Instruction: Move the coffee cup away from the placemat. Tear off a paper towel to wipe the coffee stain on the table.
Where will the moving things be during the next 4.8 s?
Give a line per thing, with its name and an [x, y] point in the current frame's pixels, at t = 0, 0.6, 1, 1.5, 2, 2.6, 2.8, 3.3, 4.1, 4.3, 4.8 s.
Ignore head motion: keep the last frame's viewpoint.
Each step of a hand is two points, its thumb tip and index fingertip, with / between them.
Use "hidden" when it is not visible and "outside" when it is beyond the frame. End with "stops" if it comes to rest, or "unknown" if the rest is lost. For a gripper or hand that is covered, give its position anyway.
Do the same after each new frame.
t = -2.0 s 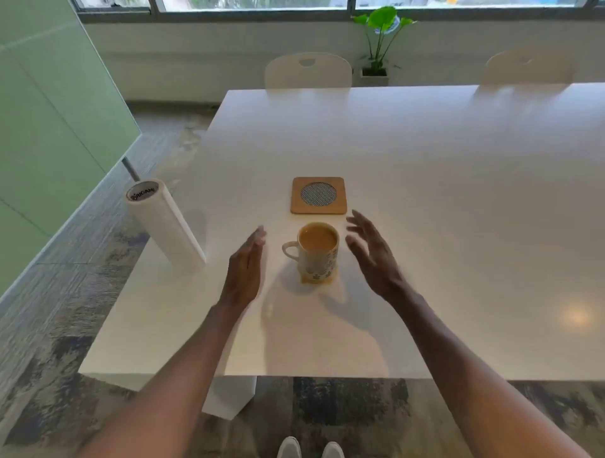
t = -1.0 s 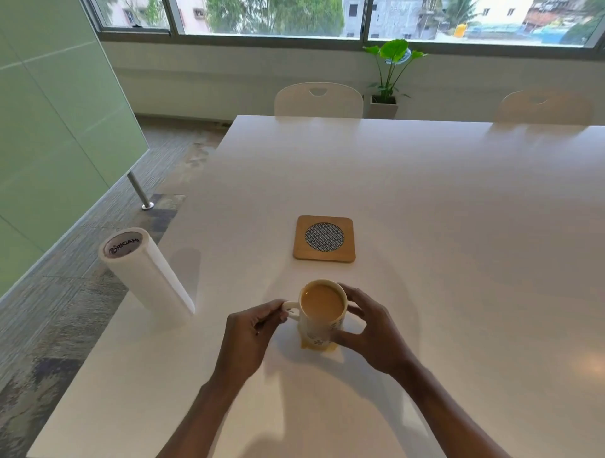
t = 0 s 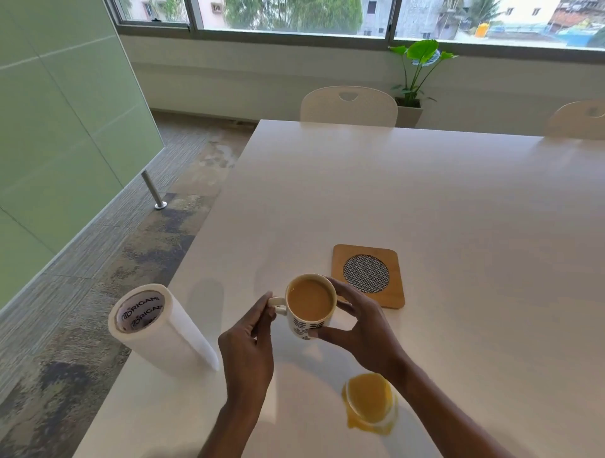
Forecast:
patterned coffee mug: [309, 306] [291, 291] stops
white paper towel sheet: hidden hidden hidden hidden hidden hidden hidden [206, 347] [230, 385] [234, 390] [269, 421]
white paper towel roll: [163, 332] [163, 332] [163, 332] [163, 332] [163, 332] [163, 332] [168, 327] [160, 358] [158, 351] [163, 344] [158, 351]
left hand: [272, 313]/[268, 292] [255, 297]/[250, 279] [254, 295]/[247, 278] [259, 309]/[230, 282] [275, 393]/[244, 355] [148, 354]/[133, 320] [149, 349]/[136, 322] [165, 340]/[110, 335] [164, 322]/[130, 313] [160, 310]/[135, 297] [160, 312]/[132, 300]
right hand: [310, 326]/[320, 274] [291, 311]/[301, 264] [290, 309]/[299, 263] [302, 318]/[321, 260] [243, 339]/[251, 278] [164, 355]/[180, 292] [166, 341]/[178, 300] [219, 313]/[213, 315] [227, 344]/[223, 361] [238, 348]/[233, 361] [295, 367]/[287, 379]

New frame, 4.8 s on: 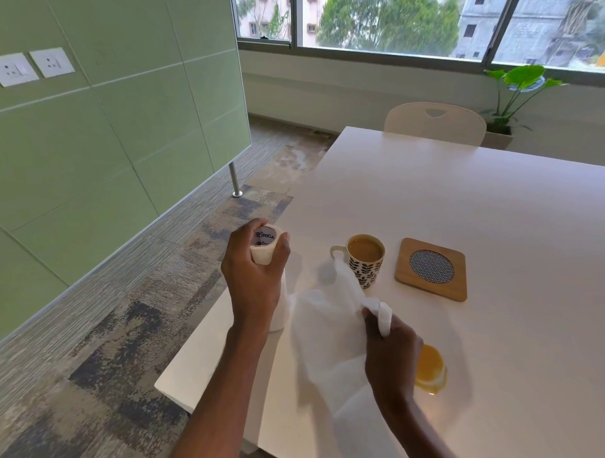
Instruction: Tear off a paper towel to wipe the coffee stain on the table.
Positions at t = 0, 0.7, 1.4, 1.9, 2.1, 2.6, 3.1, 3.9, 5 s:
white paper towel sheet: [338, 345] [371, 326] [438, 334] [437, 335] [438, 328] [448, 326] [434, 310] [410, 343] [428, 387]
left hand: [284, 234]/[267, 223] [296, 237]/[244, 210] [414, 344]/[382, 286] [402, 338]/[410, 319] [410, 341]/[415, 305] [414, 301]/[411, 295] [407, 310]/[427, 300] [396, 351]/[407, 327] [453, 394]/[431, 365]
right hand: [364, 312]/[359, 316] [406, 317]/[405, 304] [482, 329]/[478, 321] [500, 376]/[495, 338] [477, 373]/[478, 330] [489, 332]/[492, 330] [463, 346]/[444, 313] [433, 381]/[418, 343] [429, 405]/[418, 366]

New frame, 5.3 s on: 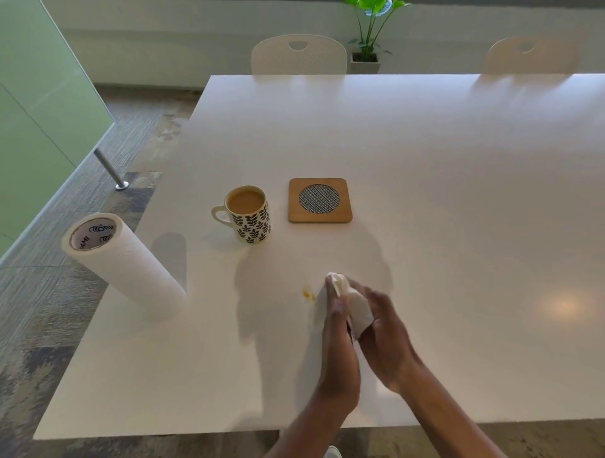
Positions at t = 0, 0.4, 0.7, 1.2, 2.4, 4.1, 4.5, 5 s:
white paper towel sheet: [349, 302] [348, 278] [341, 278] [340, 258] [333, 321] [334, 292] [366, 235] [366, 281]
left hand: [345, 291]/[344, 282] [352, 265]/[349, 255] [324, 260]/[331, 244] [315, 248]/[322, 225] [265, 279]/[275, 252] stops
right hand: [358, 292]/[332, 280] [373, 283]/[344, 264] [350, 266]/[365, 226] [343, 264]/[343, 246] [351, 320]/[322, 322] [340, 291]/[350, 288] [372, 231]/[367, 220] [380, 272]/[364, 257]

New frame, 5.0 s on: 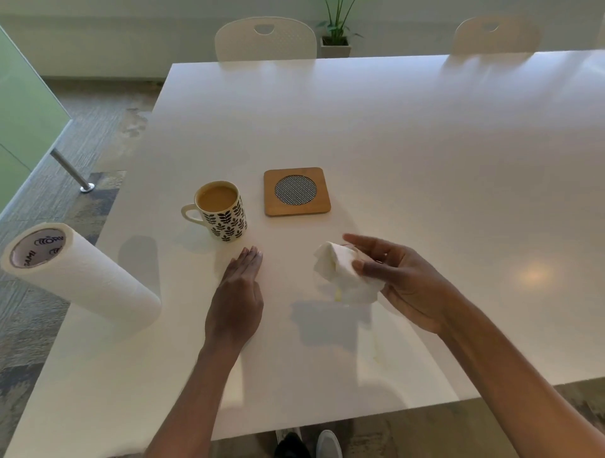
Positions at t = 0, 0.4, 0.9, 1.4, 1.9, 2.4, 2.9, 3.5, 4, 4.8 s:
patterned coffee mug: [221, 211] [221, 211] [221, 211] [221, 211] [221, 211] [221, 211] [221, 211] [221, 209] [197, 175] [178, 166]
white paper towel sheet: [347, 272] [380, 337] [363, 338] [323, 276] [289, 278] [328, 221] [271, 220] [266, 219] [257, 201] [215, 226]
left hand: [244, 279]/[253, 250] [245, 281]/[253, 252] [244, 280]/[253, 251] [245, 278]/[253, 249] [242, 276]/[252, 247] [223, 261]/[224, 235] [237, 214]/[183, 181] [240, 214]/[210, 186] [218, 169]/[183, 149] [197, 152]/[158, 136]
right hand: [361, 262]/[344, 248] [389, 335]/[380, 322] [386, 336]/[385, 334] [335, 276]/[333, 273] [299, 275]/[292, 271] [330, 211]/[323, 206] [272, 218]/[272, 210] [273, 222]/[266, 209] [264, 204]/[261, 187] [218, 219]/[207, 217]

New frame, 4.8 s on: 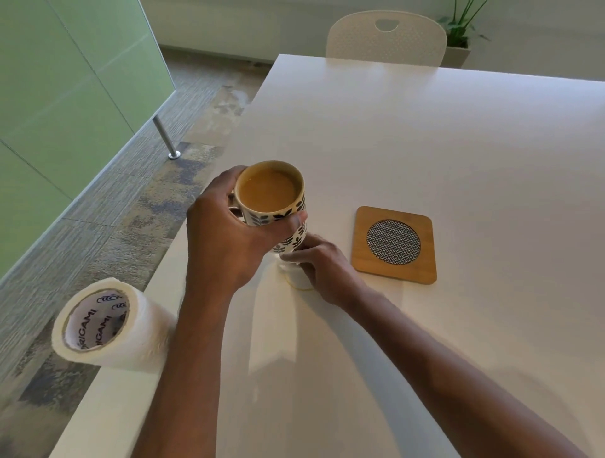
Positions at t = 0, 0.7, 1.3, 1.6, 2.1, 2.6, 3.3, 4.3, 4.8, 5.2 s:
patterned coffee mug: [273, 206] [271, 212] [282, 225] [278, 226] [297, 222] [341, 234] [313, 233] [310, 250] [308, 252] [304, 253]
white paper towel sheet: [291, 266] [305, 313] [347, 272] [319, 290] [336, 309] [324, 292] [309, 315] [422, 274] [440, 287] [455, 290]
left hand: [306, 209]/[261, 171] [305, 219]/[261, 181] [318, 238]/[274, 193] [313, 240]/[271, 198] [332, 241]/[290, 183] [388, 264]/[335, 185] [353, 256]/[304, 190] [341, 280]/[315, 222] [330, 281]/[309, 225] [324, 280]/[307, 227]
right hand: [296, 259]/[284, 254] [322, 303]/[303, 308] [358, 275]/[347, 254] [338, 297]/[318, 285] [336, 305]/[331, 284] [325, 264]/[324, 240] [299, 307]/[292, 271] [417, 275]/[412, 241] [441, 282]/[433, 252] [469, 300]/[443, 255]

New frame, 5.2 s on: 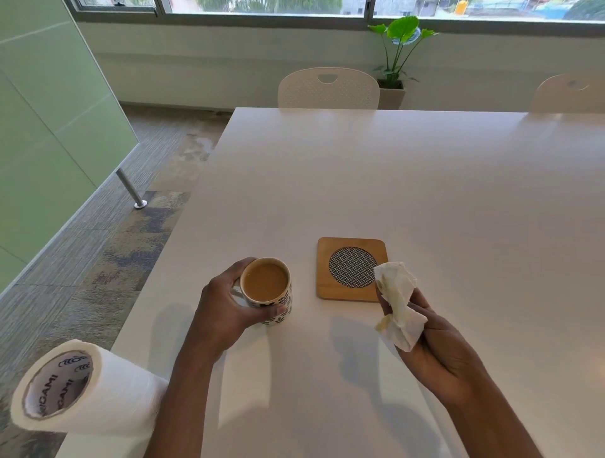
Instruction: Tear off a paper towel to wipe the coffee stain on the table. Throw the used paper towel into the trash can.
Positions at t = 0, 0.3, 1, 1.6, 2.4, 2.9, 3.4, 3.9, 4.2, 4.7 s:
white paper towel sheet: [399, 305] [392, 311] [384, 380] outside outside outside outside outside hidden hidden
left hand: [288, 313]/[267, 265] [289, 316]/[255, 249] [310, 344]/[269, 285] outside/[277, 450] outside outside outside outside outside unknown
right hand: [407, 312]/[388, 275] [396, 304]/[384, 277] [388, 374]/[384, 359] outside outside outside outside outside outside unknown

